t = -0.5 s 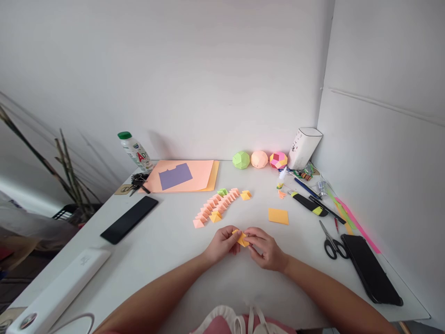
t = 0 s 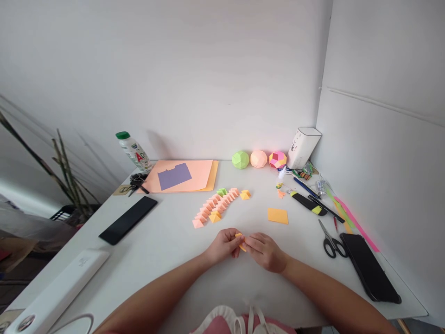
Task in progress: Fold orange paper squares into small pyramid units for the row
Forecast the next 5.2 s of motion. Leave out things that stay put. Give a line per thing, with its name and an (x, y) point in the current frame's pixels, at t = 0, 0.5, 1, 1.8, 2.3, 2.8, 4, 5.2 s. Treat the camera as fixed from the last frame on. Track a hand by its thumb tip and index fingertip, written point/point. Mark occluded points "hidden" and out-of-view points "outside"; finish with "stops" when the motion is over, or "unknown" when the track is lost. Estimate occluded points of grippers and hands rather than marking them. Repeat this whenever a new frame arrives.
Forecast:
folded orange paper piece: (241, 241) (243, 244) (244, 237) (247, 238) (247, 237) (246, 234) (244, 238) (245, 233)
left hand: (245, 236)/(241, 245) (245, 236)/(246, 242) (244, 241)/(251, 240) (248, 240)/(246, 247) (248, 238)/(244, 245) (246, 235)/(240, 243) (243, 232)/(247, 234) (246, 238)/(248, 230)
right hand: (248, 247)/(241, 247) (249, 243)/(244, 249) (248, 238)/(249, 243) (248, 235)/(250, 240) (248, 243)/(254, 245) (253, 242)/(258, 243) (250, 241)/(247, 244) (247, 240)/(248, 234)

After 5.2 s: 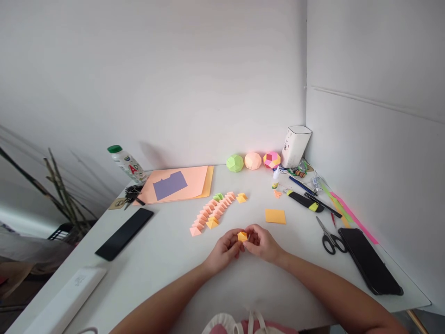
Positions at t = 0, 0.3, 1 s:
right hand: (245, 243)/(246, 237) (247, 247)/(248, 248) (251, 248)/(249, 249)

